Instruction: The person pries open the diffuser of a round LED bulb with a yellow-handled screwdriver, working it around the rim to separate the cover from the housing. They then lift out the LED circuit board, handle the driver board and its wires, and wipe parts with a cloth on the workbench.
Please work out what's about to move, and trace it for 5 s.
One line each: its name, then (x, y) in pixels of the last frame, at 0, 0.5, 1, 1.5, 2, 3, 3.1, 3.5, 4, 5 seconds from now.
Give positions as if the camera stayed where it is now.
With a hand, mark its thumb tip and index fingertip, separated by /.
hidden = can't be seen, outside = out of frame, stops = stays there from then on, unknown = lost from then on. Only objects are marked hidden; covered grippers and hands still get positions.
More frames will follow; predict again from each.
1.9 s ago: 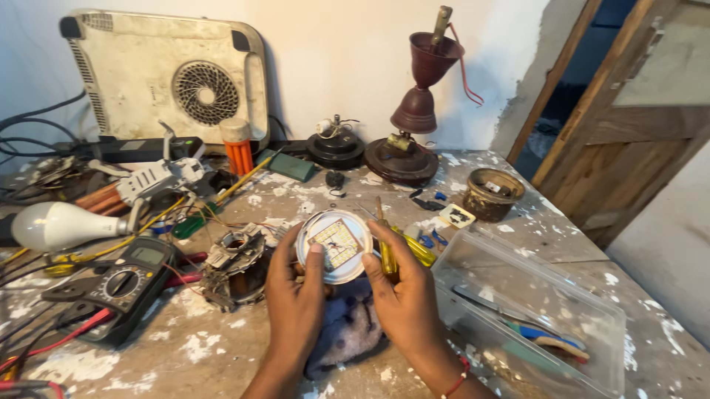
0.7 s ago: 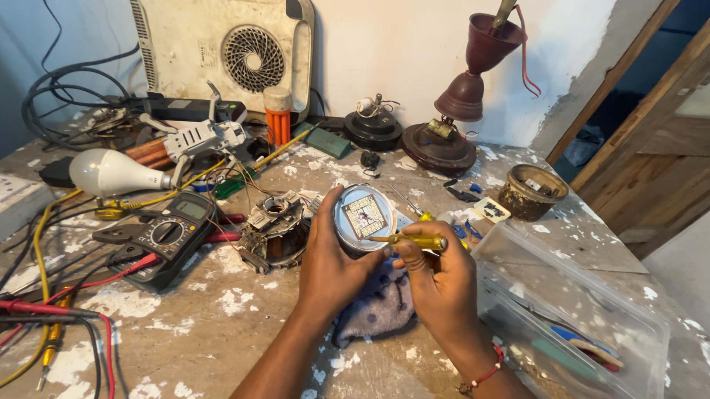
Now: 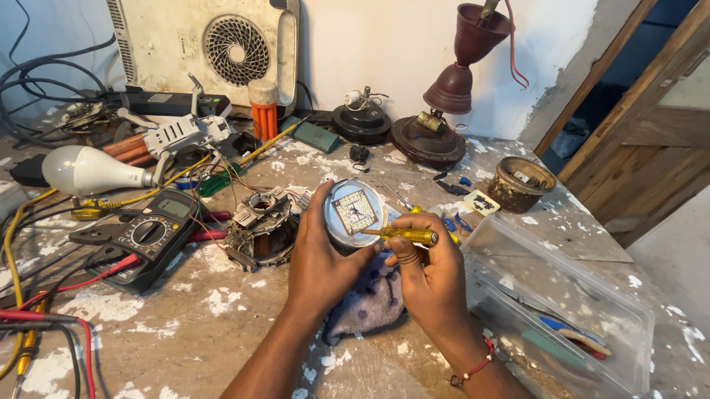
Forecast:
small amber-yellow screwdriver: (399, 234) (396, 231) (400, 234) (397, 233) (396, 223) (403, 220) (402, 220) (403, 220) (410, 223) (419, 216)
left hand: (376, 249)/(326, 181) (377, 253)/(332, 182) (377, 256)/(338, 183) (379, 262)/(345, 185) (377, 256)/(335, 183) (378, 250)/(337, 180) (379, 252)/(338, 181) (379, 249)/(336, 180) (380, 253)/(341, 182) (375, 241)/(317, 179)
right hand: (391, 238)/(394, 225) (396, 236)/(408, 212) (390, 233)/(409, 224) (392, 236)/(406, 224) (391, 232)/(404, 220) (401, 229)/(409, 213) (400, 227)/(407, 212) (402, 227)/(411, 212) (401, 230)/(411, 223) (420, 226)/(423, 208)

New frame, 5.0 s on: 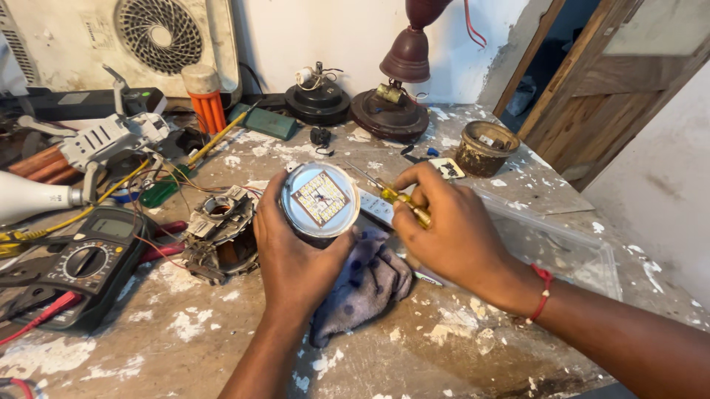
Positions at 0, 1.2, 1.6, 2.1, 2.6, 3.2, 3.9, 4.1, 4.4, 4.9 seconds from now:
round LED bulb housing with square LED board: (321, 199) (319, 196) (318, 197) (320, 198) (329, 205) stops
small amber-yellow screwdriver: (395, 197) (360, 282) stops
large bright yellow screwdriver: (418, 201) (418, 201) (383, 191) (461, 166) hidden hidden hidden hidden (557, 251) (559, 246)
left hand: (352, 231)/(278, 173) (347, 232)/(275, 167) (343, 227)/(280, 170) (345, 230)/(280, 173) (349, 240)/(296, 177) (352, 242)/(304, 177) stops
right hand: (398, 209)/(398, 189) (399, 192)/(409, 185) (397, 207)/(415, 195) (429, 174)/(433, 163) (439, 243)/(436, 229) (432, 240)/(431, 226) (437, 243)/(436, 228) stops

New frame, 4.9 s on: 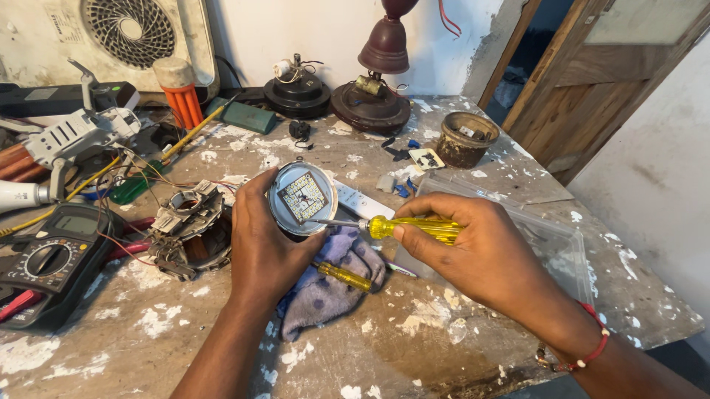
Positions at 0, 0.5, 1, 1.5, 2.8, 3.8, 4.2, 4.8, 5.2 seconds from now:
round LED bulb housing with square LED board: (303, 198) (303, 199) (310, 204) (308, 208) (315, 227) (295, 207) stops
large bright yellow screwdriver: (383, 227) (382, 229) (380, 241) (372, 250) (375, 279) (347, 271) (339, 277) (340, 271) (345, 276)
left hand: (322, 234)/(270, 169) (323, 236)/(273, 170) (323, 242)/(282, 173) (322, 249)/(282, 185) (295, 242)/(294, 191) (274, 223)/(240, 194) (278, 223)/(251, 197) stops
right hand: (399, 235)/(397, 222) (400, 240)/(401, 225) (395, 246)/(391, 234) (388, 265)/(381, 251) (383, 303)/(373, 262) (364, 293)/(392, 241) (354, 310)/(375, 272) (359, 298)/(373, 246) (366, 311)/(379, 261)

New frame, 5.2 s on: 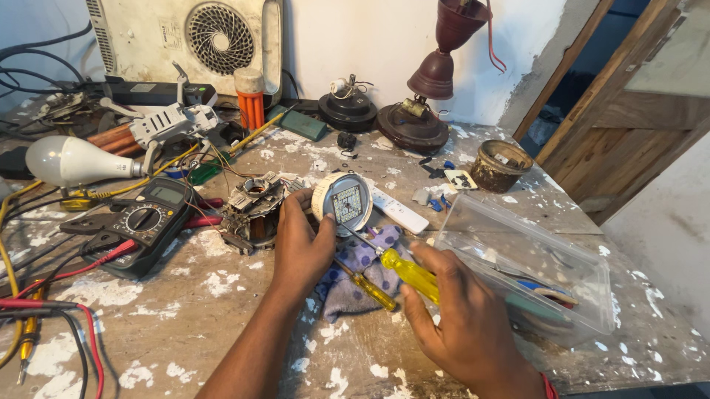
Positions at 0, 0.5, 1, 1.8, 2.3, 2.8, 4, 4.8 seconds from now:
large bright yellow screwdriver: (392, 259) (400, 263) (397, 254) (399, 252) (401, 258) (404, 263) (409, 257) (414, 258)
left hand: (328, 215)/(309, 193) (327, 220)/(306, 189) (329, 220)/(323, 179) (331, 220)/(323, 178) (333, 219)/(324, 176) (333, 219)/(322, 177) (336, 221)/(326, 179) (339, 219)/(329, 176)
right hand: (407, 292)/(424, 249) (392, 274)/(393, 268) (405, 261)/(402, 259) (404, 274)/(418, 266) (402, 278)/(410, 255) (404, 286)/(414, 255) (415, 268)/(420, 257) (414, 279)/(418, 250)

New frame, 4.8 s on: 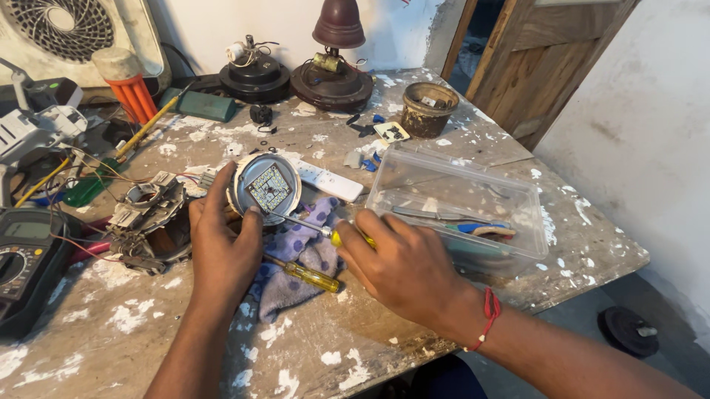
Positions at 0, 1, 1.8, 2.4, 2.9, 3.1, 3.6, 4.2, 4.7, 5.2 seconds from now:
round LED bulb housing with square LED board: (267, 188) (256, 175) (249, 243) (185, 298) (183, 298) (152, 295) (154, 292) (153, 290) (164, 288) (163, 290)
large bright yellow screwdriver: (338, 236) (324, 211) (291, 186) (216, 221) (208, 214) (174, 196) (169, 177) (220, 209) (210, 219) (212, 220)
left hand: (254, 209)/(230, 163) (235, 195)/(216, 162) (201, 250)/(189, 213) (113, 306)/(134, 277) (214, 350)/(116, 262) (214, 324)/(77, 263) (211, 325)/(92, 268) (215, 320)/(87, 267) (232, 322)/(92, 264) (231, 324)/(90, 265)
right hand: (343, 258)/(342, 226) (334, 231)/(321, 198) (299, 202)/(303, 177) (224, 240)/(227, 213) (216, 231)/(217, 205) (201, 216)/(183, 191) (194, 148)/(206, 87) (244, 164)/(253, 97) (237, 177)/(247, 105) (241, 177)/(250, 105)

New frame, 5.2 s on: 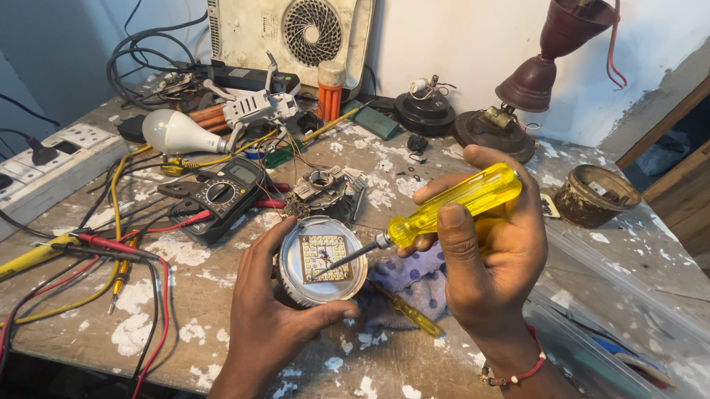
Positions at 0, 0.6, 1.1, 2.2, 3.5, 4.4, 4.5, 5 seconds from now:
round LED bulb housing with square LED board: (323, 260) (321, 259) (318, 260) (291, 259) (241, 251) (194, 244) (198, 243) (258, 244)
large bright yellow screwdriver: (405, 231) (403, 229) (449, 191) (365, 247) (348, 261) (357, 241) (359, 241) (383, 237)
left hand: (356, 313)/(288, 220) (356, 310)/(284, 220) (350, 307)/(281, 221) (331, 299)/(251, 223) (278, 293)/(209, 215) (231, 282)/(160, 211) (233, 282)/(163, 210) (294, 289)/(215, 204)
right hand: (449, 208)/(472, 153) (451, 210)/(468, 145) (437, 198)/(453, 174) (368, 235)/(369, 220) (320, 272)/(327, 262) (326, 262)/(332, 242) (344, 246)/(351, 225) (384, 268)/(359, 251)

